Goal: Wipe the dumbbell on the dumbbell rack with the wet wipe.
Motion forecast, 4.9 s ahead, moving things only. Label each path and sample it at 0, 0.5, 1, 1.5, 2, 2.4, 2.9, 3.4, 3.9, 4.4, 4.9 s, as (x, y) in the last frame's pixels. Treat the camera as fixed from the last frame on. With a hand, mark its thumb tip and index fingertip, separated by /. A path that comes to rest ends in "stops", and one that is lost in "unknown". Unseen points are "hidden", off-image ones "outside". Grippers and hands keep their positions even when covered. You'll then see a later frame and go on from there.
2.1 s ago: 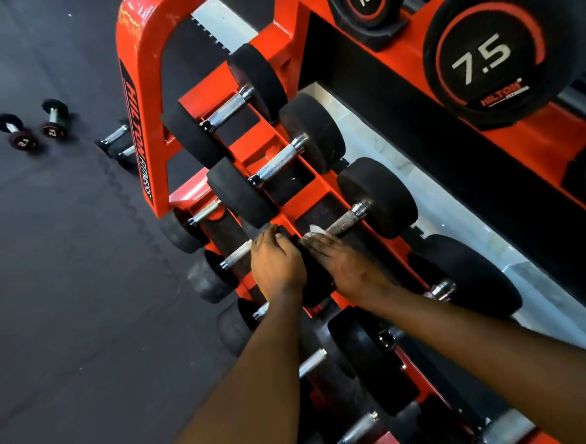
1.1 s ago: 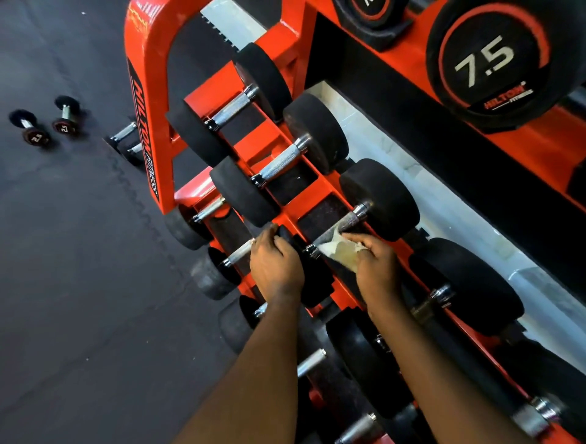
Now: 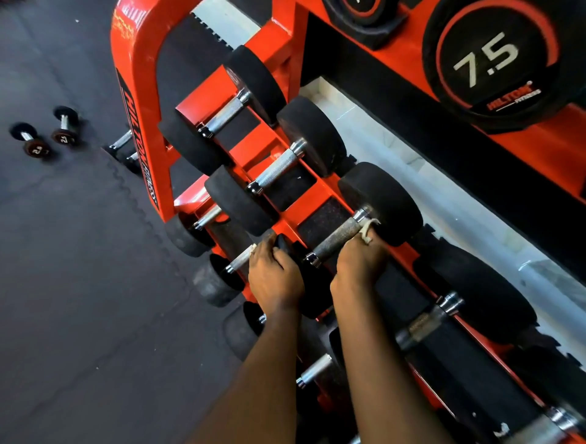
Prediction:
white wet wipe: (368, 230) (347, 226) (320, 248) (327, 268) (342, 260) (335, 263) (346, 213) (324, 228) hidden hidden hidden
left hand: (275, 251)/(277, 234) (275, 249)/(277, 234) (275, 249)/(278, 232) (275, 249)/(278, 232) (275, 249)/(277, 232) (275, 250)/(276, 233) (272, 249)/(275, 233) (262, 239)/(262, 231) (220, 162)/(228, 172) (221, 171)/(222, 166) (219, 172)/(221, 164)
right hand: (360, 231)/(354, 224) (349, 224)/(345, 215) (326, 260)/(314, 245) (324, 266)/(311, 257) (342, 255)/(337, 249) (347, 272)/(337, 249) (350, 237)/(337, 225) (325, 248)/(308, 230) (256, 186)/(253, 184) (282, 178)/(267, 172) (283, 181)/(269, 166)

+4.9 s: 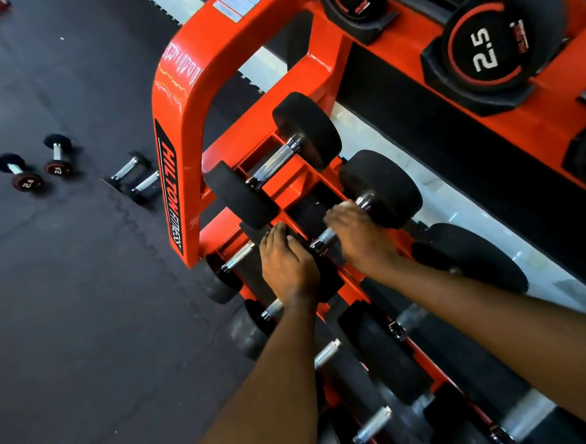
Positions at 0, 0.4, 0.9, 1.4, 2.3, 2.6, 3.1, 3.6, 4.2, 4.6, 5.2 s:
white wet wipe: hidden (330, 221) (349, 233) (345, 212) (348, 244) (318, 202) hidden hidden hidden (278, 152) (292, 158)
left hand: (289, 238)/(283, 224) (288, 237)/(284, 223) (289, 239)/(284, 224) (290, 239)/(285, 223) (289, 235)/(289, 236) (231, 207)/(230, 203) (217, 165)/(225, 171) (217, 167)/(220, 167) (215, 165)/(219, 167) stops
right hand: (347, 236)/(328, 219) (341, 250)/(316, 229) (350, 224)/(353, 212) (347, 221)/(343, 208) (353, 245)/(343, 234) (330, 204)/(315, 186) (251, 186)/(240, 183) (274, 159)/(267, 157) (281, 177)/(255, 161) (294, 185)/(274, 155) (296, 157)/(286, 148)

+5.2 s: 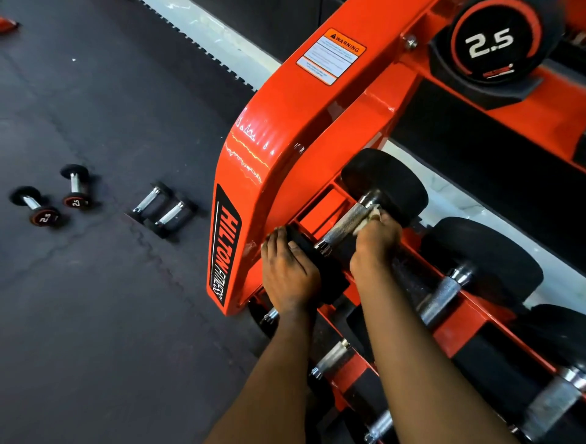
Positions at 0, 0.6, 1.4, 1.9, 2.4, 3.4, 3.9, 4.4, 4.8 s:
white wet wipe: (368, 220) (344, 256) (324, 230) (346, 286) outside (262, 369) (286, 319) (285, 297) (274, 308)
left hand: (289, 242)/(281, 230) (288, 242)/(283, 230) (290, 242)/(286, 231) (286, 269)/(280, 248) outside (232, 343)/(240, 328) (242, 317)/(248, 313) (244, 315)/(250, 314) (242, 320)/(250, 317)
right hand: (372, 219)/(361, 209) (346, 254)/(338, 248) (332, 242)/(318, 234) (358, 301)/(348, 274) outside (268, 369)/(264, 356) (297, 321)/(287, 310) (284, 313)/(272, 304) (284, 319)/(265, 315)

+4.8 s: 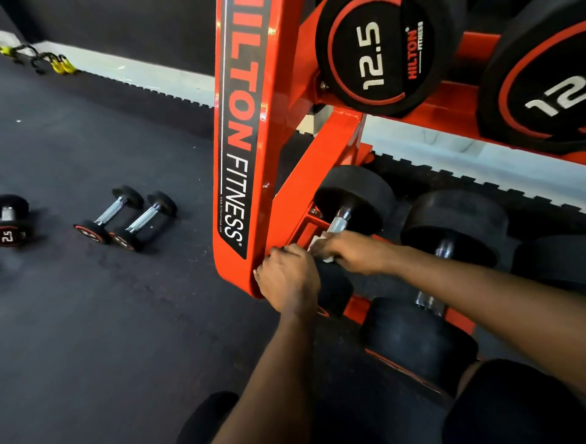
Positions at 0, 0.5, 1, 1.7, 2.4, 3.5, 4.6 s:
white wet wipe: (320, 244) (325, 236) (335, 217) (346, 219) (330, 220) (347, 222) (350, 264)
right hand: (339, 255)/(310, 260) (339, 253)/(310, 250) (348, 235)/(321, 216) (336, 228)/(337, 219) (335, 225)/(330, 222) (344, 248)/(334, 226) (354, 259)/(343, 262)

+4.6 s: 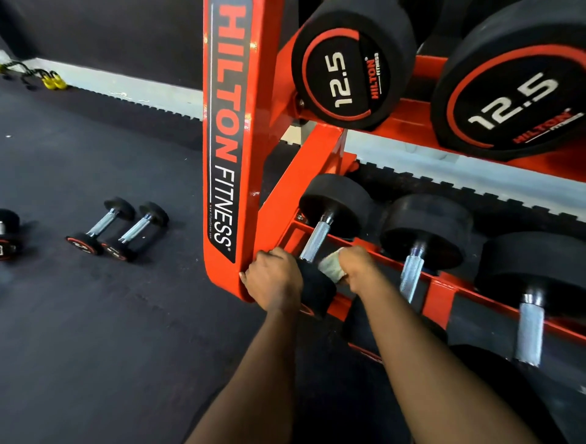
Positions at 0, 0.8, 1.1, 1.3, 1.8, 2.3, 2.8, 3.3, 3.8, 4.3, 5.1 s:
white wet wipe: (332, 265) (353, 266) (417, 292) (437, 284) (403, 287) (408, 282) (411, 292) (409, 250) (410, 250) (428, 264) (411, 265)
left hand: (268, 251)/(275, 262) (276, 259)/(272, 261) (354, 300)/(355, 286) (370, 286)/(361, 295) (364, 292)/(362, 295) (364, 291)/(357, 297) (381, 288)/(369, 296) (385, 288)/(373, 298) (377, 285)/(362, 293) stops
right hand: (336, 261)/(326, 264) (371, 260)/(347, 259) (426, 288)/(420, 278) (453, 272)/(441, 264) (426, 297)/(394, 299) (425, 289)/(394, 289) (424, 298)/(392, 285) (419, 271)/(397, 251) (412, 268)/(395, 253) (411, 274)/(403, 268) (411, 239)/(410, 255)

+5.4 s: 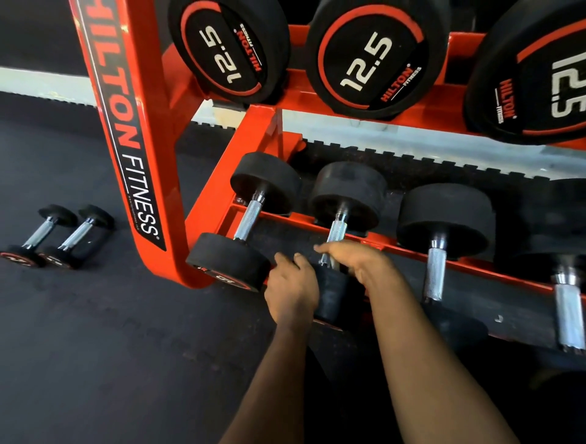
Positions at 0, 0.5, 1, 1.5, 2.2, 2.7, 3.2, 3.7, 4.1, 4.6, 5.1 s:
white wet wipe: (330, 261) (323, 252) (359, 261) (468, 283) (440, 294) (447, 284) (437, 279) (432, 275) (428, 264) (425, 258) (447, 247)
left hand: (295, 254)/(292, 260) (294, 255)/(290, 261) (297, 257)/(296, 261) (410, 283)/(404, 291) (403, 287)/(399, 292) (403, 288)/(406, 296) (396, 292)/(397, 294) (397, 292)/(398, 294) stops
right hand: (314, 244)/(319, 251) (330, 256)/(322, 254) (369, 261)/(354, 259) (485, 273)/(475, 266) (439, 294)/(436, 294) (447, 287)/(449, 293) (462, 297)/(422, 299) (454, 287)/(427, 294) (442, 270)/(417, 262) (436, 264)/(419, 256) (439, 257)/(430, 256)

